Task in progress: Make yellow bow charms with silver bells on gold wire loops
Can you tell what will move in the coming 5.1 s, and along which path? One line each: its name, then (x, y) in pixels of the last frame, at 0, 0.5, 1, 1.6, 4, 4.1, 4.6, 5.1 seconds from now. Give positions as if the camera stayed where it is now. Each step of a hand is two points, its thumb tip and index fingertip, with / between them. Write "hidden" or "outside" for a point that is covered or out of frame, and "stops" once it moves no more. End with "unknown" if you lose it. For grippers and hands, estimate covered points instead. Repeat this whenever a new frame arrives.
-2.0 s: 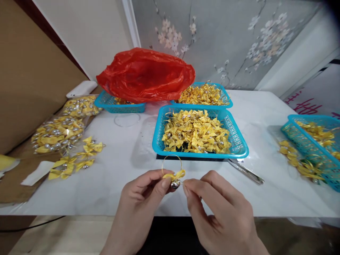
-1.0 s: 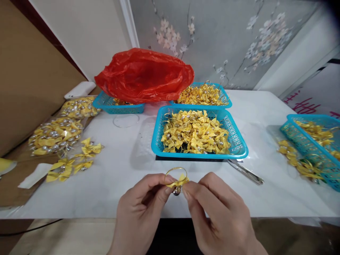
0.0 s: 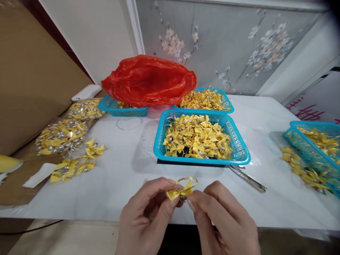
yellow bow charm with silver bell on gold loop: (181, 192) (183, 193) (183, 196) (183, 197) (189, 185) (191, 184) (198, 193) (194, 191)
left hand: (179, 194)/(176, 188) (172, 198)/(179, 191) (176, 200)/(181, 194) (181, 200)/(183, 195) (175, 186)/(190, 184) (177, 187)/(194, 182) (194, 185)/(198, 189) (190, 180)/(196, 186)
right hand: (196, 199)/(186, 199) (198, 198)/(185, 196) (200, 198)/(189, 202) (198, 197)/(188, 207) (249, 190)/(235, 189) (212, 186)/(202, 182) (196, 171)/(198, 185) (197, 174)/(196, 184)

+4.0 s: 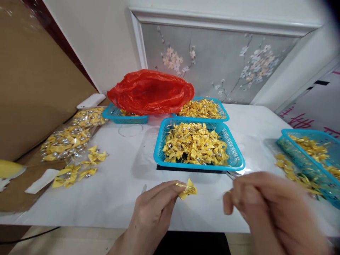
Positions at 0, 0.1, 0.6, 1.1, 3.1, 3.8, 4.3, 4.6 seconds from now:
yellow bow charm with silver bell on gold loop: (188, 189) (189, 188) (196, 196) (192, 194) (187, 188) (181, 186) (181, 188) (179, 191)
left hand: (175, 190)/(189, 188) (177, 191)/(193, 186) (193, 188)/(197, 192) (189, 183)/(194, 189) (185, 190)/(187, 203) (177, 183)/(180, 193) (176, 182)/(179, 191) (176, 180)/(177, 192)
right hand: (240, 192)/(228, 191) (208, 189)/(199, 185) (194, 175)/(197, 189) (195, 178)/(194, 187) unknown

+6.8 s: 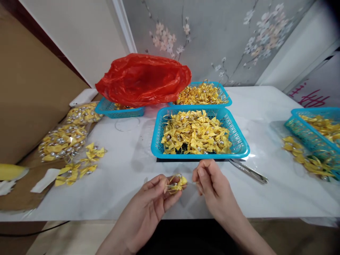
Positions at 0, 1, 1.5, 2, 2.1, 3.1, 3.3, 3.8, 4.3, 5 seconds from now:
yellow bow charm with silver bell on gold loop: (178, 184) (173, 185) (175, 190) (171, 193) (170, 191) (174, 203) (172, 202) (172, 188) (185, 186) (187, 202)
metal thread snips: (250, 171) (250, 171) (250, 171) (250, 171) (250, 171) (250, 171) (250, 171) (247, 168) (246, 166) (216, 194)
left hand: (170, 181)/(166, 191) (174, 183)/(156, 195) (177, 194)/(155, 205) (172, 198)/(151, 201) (171, 197)/(150, 201) (175, 205)/(176, 217) (169, 202)/(173, 209) (174, 188)/(176, 188) (182, 180)/(189, 186) (182, 190)/(174, 197)
right hand: (199, 168)/(197, 178) (188, 182)/(184, 182) (181, 185)/(180, 194) (183, 194)/(179, 184) (185, 199)/(178, 180) (200, 194)/(175, 169) (225, 188)/(193, 168) (236, 165)/(231, 143) (251, 172)/(249, 169) (195, 194)/(198, 207)

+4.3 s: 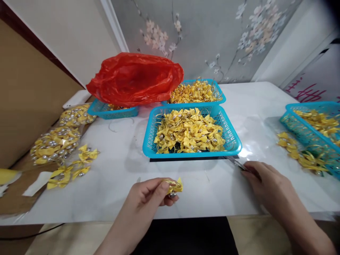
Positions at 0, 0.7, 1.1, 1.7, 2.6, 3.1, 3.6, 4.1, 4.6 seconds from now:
yellow bow charm with silver bell on gold loop: (174, 188) (175, 204) (177, 200) (183, 219) (175, 206) (173, 205) (174, 205) (167, 195) (161, 200)
metal thread snips: (239, 164) (205, 194) (209, 213) (201, 187) (187, 204) (187, 205) (185, 205) (210, 172) (211, 182)
left hand: (171, 181)/(179, 187) (170, 192)/(162, 199) (176, 200)/(181, 205) (184, 210)/(181, 217) (182, 209)/(181, 210) (179, 208)/(180, 207) (181, 208)/(180, 206) (167, 191)/(169, 199) (152, 191)/(158, 183)
right hand: (243, 170)/(242, 168) (184, 195)/(187, 208) (190, 205)/(184, 216) (195, 190)/(188, 191) (193, 208)/(185, 204) (194, 210)/(184, 202) (194, 206)/(185, 201) (209, 176)/(206, 167) (168, 193)/(169, 205)

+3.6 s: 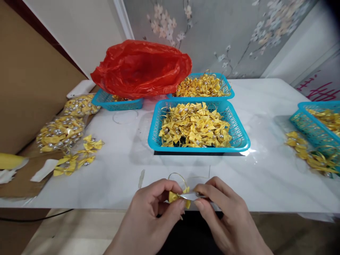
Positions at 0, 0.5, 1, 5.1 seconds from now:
yellow bow charm with silver bell on gold loop: (179, 196) (172, 186) (166, 190) hidden
metal thread snips: (191, 196) (215, 166) (244, 171) (244, 171)
left hand: (186, 199)/(185, 197) (173, 182)/(174, 190) (159, 181)/(164, 173) unknown
right hand: (199, 198)/(190, 193) (213, 170)/(210, 161) (174, 184)/(174, 196) (210, 169)/(205, 172)

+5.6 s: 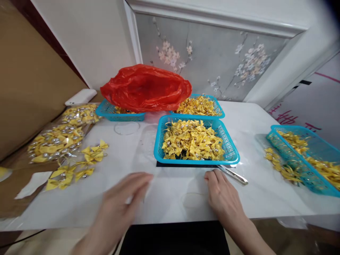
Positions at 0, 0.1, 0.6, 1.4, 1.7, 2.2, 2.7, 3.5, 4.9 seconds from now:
sewing needle with thin thread: (205, 178) (204, 179) (227, 160) (203, 189) (225, 170) (228, 173) (221, 173) (245, 173) (259, 170)
left hand: (156, 193)/(163, 188) (173, 192)/(179, 188) (197, 199)/(193, 211) (160, 178)/(161, 185) (194, 217)/(200, 232) (182, 194)/(178, 201) (177, 193)/(161, 197) (175, 211)/(163, 207) (196, 134)/(193, 132)
right hand: (210, 181)/(204, 182) (209, 180)/(205, 183) (227, 160)/(228, 165) (206, 181)/(205, 200) (219, 173)/(215, 187) (225, 171)/(223, 188) (217, 172)/(214, 189) (240, 171)/(234, 181) (266, 170)/(250, 168)

